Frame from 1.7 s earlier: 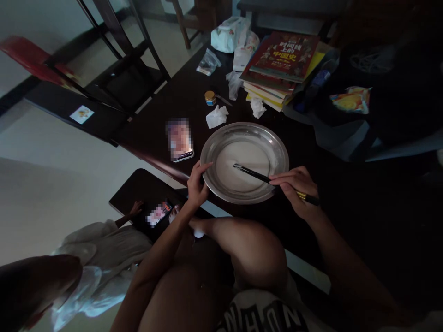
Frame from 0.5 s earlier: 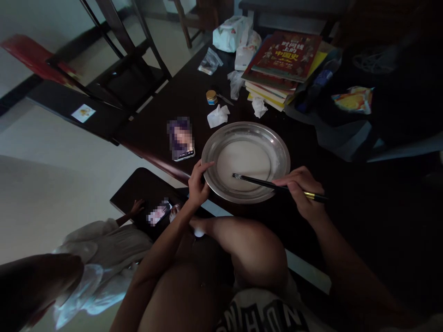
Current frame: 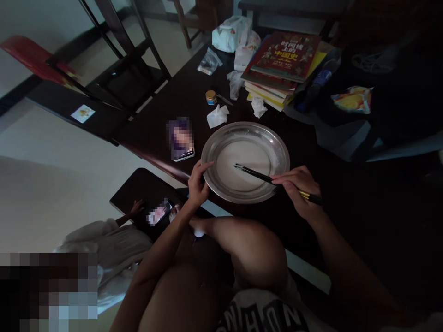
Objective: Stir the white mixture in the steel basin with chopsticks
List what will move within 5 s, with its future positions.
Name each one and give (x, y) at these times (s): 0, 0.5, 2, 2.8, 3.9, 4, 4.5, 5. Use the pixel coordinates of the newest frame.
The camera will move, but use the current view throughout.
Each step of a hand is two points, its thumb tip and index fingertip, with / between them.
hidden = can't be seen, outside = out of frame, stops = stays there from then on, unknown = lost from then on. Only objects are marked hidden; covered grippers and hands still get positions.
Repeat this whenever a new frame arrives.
left hand: (211, 177)/(211, 164) (210, 177)/(211, 164) (211, 177)/(211, 164) (211, 177)/(211, 164) (212, 179)/(203, 157) stops

